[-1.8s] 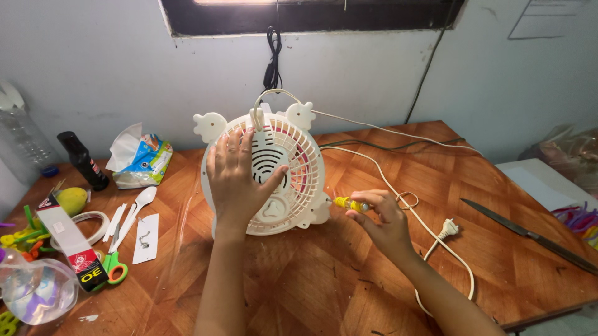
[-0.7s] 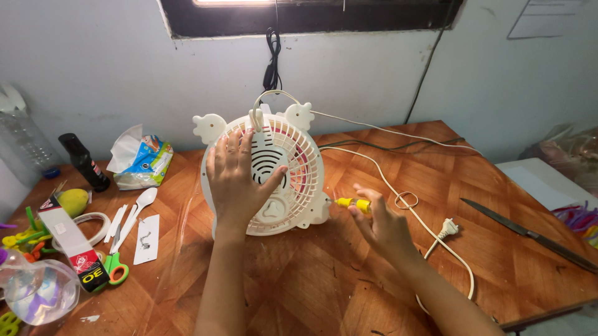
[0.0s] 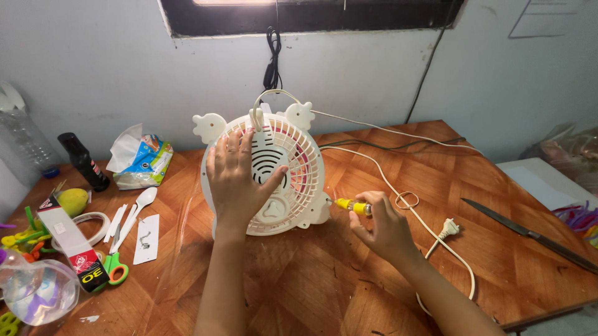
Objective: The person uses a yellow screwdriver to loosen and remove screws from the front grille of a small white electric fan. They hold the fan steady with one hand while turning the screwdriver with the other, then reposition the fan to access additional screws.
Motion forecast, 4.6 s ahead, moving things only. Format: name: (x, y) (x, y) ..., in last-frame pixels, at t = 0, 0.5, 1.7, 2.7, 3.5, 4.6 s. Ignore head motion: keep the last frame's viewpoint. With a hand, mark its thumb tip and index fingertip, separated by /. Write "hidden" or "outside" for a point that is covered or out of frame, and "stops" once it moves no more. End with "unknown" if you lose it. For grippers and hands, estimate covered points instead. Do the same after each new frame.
yellow screwdriver: (353, 205) (352, 206) (354, 202) (349, 211) (366, 191) (352, 200)
right hand: (352, 214)/(363, 196) (357, 216)/(357, 201) (353, 208)/(364, 193) (345, 220)/(345, 206) (349, 179)/(348, 183) (331, 191)/(333, 193)

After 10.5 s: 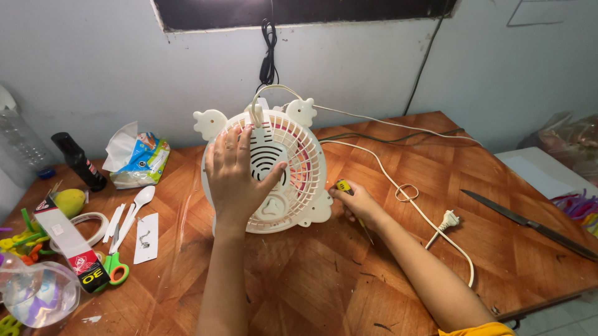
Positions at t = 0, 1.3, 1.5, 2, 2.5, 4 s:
yellow screwdriver: (350, 198) (348, 195) (348, 195) (349, 196) (349, 196) (372, 180)
right hand: (331, 191)/(333, 195) (329, 191)/(332, 192) (330, 191)/(332, 192) (330, 192)/(331, 191) (330, 192)/(331, 191) (371, 166)/(373, 170)

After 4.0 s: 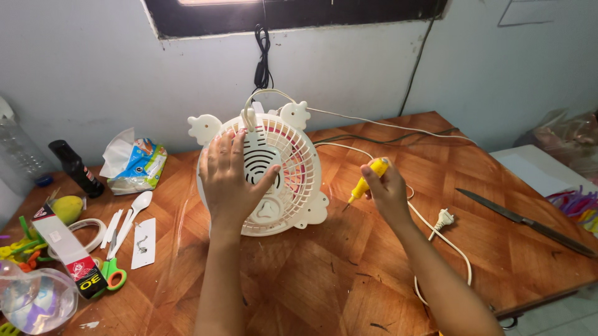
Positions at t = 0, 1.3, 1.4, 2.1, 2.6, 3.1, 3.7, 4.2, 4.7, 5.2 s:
yellow screwdriver: (366, 181) (352, 187) (352, 187) (350, 188) (350, 188) (349, 187) (357, 179) (349, 201) (347, 213) (344, 210)
right hand: (365, 167)/(367, 171) (346, 183)/(355, 177) (346, 184)/(355, 177) (343, 186)/(352, 178) (343, 186)/(353, 178) (341, 187)/(353, 175) (365, 173)/(371, 163) (336, 186)/(330, 196) (331, 188)/(325, 197) (328, 191)/(324, 197)

